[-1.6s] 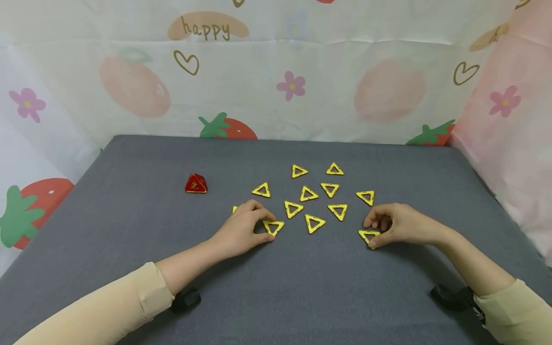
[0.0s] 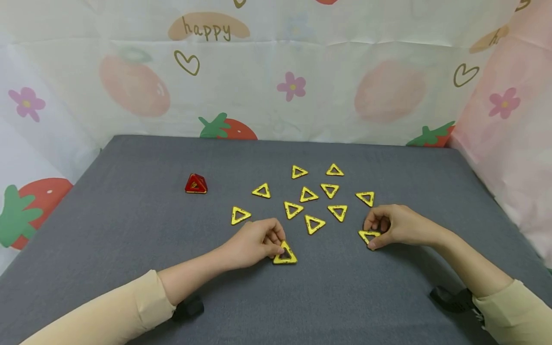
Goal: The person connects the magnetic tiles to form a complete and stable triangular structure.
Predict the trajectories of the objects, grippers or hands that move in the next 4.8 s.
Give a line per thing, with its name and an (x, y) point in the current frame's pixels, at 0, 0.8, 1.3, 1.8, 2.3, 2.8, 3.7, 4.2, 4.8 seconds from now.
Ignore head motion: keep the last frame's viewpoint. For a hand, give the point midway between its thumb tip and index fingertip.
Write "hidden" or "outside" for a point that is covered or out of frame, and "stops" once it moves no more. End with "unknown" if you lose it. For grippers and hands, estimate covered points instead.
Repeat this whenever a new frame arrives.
yellow and red triangular magnetic tile: (285, 254) (291, 271) stops
yellow and red triangular magnetic tile: (369, 237) (369, 237) (369, 237) (370, 243) (345, 236) (312, 253) (302, 262) stops
left hand: (280, 242) (287, 262) stops
right hand: (357, 235) (358, 235) (357, 235) (357, 236) (335, 230) (309, 241) (294, 254) (291, 265) (291, 266)

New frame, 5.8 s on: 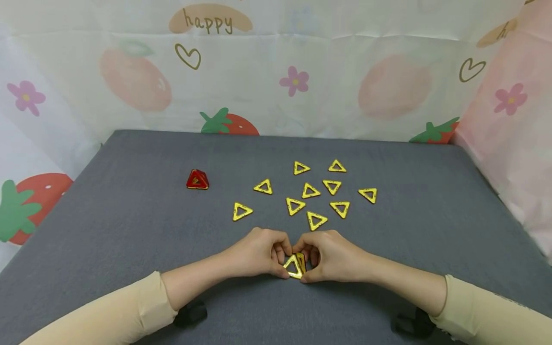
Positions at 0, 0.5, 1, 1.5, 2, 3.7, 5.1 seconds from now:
yellow and red triangular magnetic tile: (241, 211) (241, 211) (241, 211) (241, 211) (241, 211) (242, 213) (277, 248)
left hand: (285, 261) (284, 253) (274, 226) (251, 202) (243, 207) (242, 207) (273, 241)

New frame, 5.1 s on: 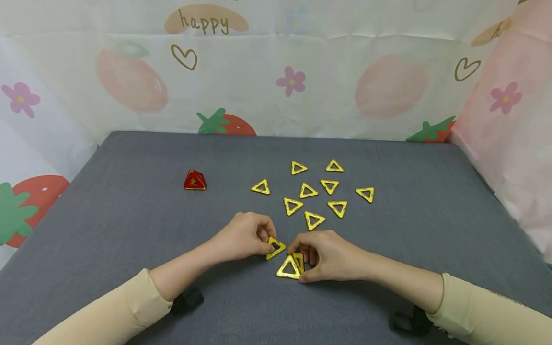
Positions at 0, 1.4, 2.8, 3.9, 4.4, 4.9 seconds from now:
yellow and red triangular magnetic tile: (275, 248) (286, 262) (285, 265) stops
left hand: (270, 241) (280, 260) (278, 266) (263, 204) (260, 179) (263, 180)

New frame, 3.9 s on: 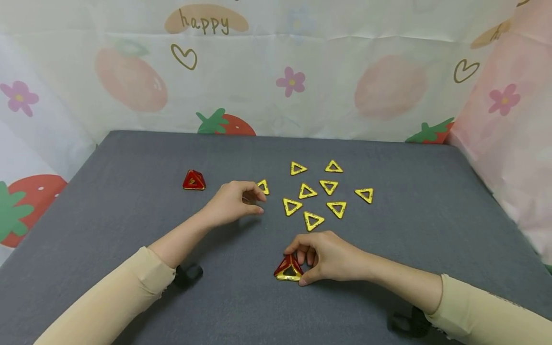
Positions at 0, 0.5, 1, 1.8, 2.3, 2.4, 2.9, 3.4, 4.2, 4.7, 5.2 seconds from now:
yellow and red triangular magnetic tile: (261, 188) (261, 188) (261, 188) (261, 188) (260, 190) (262, 191) (270, 204) (280, 223) (291, 259) (291, 275) (287, 274)
left hand: (262, 204) (259, 179) (263, 180) (261, 183) (261, 183) (262, 183) (270, 196) (274, 216) (286, 243) (285, 267) (289, 267)

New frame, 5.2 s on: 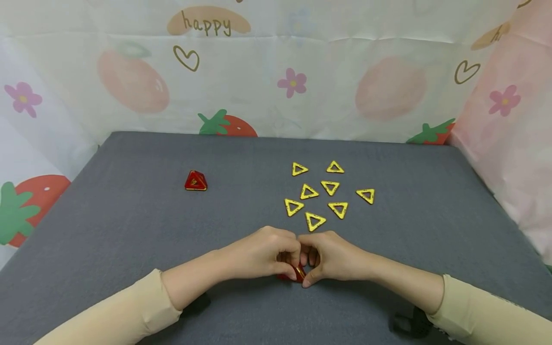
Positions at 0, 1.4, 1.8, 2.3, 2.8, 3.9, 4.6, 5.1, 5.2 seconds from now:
yellow and red triangular magnetic tile: (300, 271) (297, 267) (297, 268) (296, 268) (296, 268) (292, 248) (273, 205) (252, 180) (249, 176)
yellow and red triangular magnetic tile: (289, 274) (291, 272) (291, 272) (290, 272) (290, 272) (287, 251) (268, 208) (246, 182) (243, 178)
left hand: (290, 267) (281, 269) (281, 269) (281, 269) (280, 264) (282, 242) (263, 204) (243, 180) (240, 177)
right hand: (295, 268) (295, 270) (295, 270) (294, 270) (294, 269) (288, 253) (270, 211) (250, 185) (247, 181)

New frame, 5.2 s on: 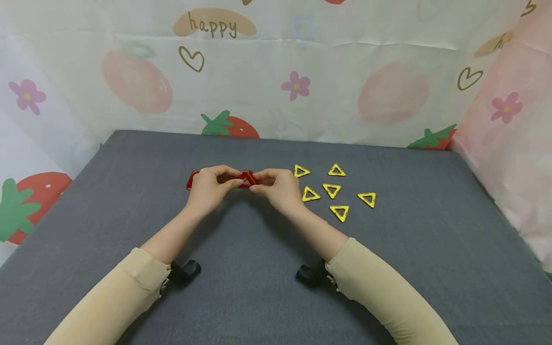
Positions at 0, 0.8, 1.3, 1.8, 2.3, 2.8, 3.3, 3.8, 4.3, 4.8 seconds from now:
yellow and red triangular magnetic tile: (251, 177) (231, 175) (231, 178) (232, 178) (232, 178) hidden hidden hidden hidden hidden
yellow and red triangular magnetic tile: (246, 179) (226, 177) (226, 180) stops
left hand: (242, 178) (229, 167) (227, 170) (227, 171) (228, 171) (232, 166) (259, 172) (284, 199) (286, 203) (290, 205)
right hand: (249, 182) (234, 177) (233, 179) (233, 180) (233, 179) (237, 178) (260, 169) (289, 186) (305, 211) (304, 218)

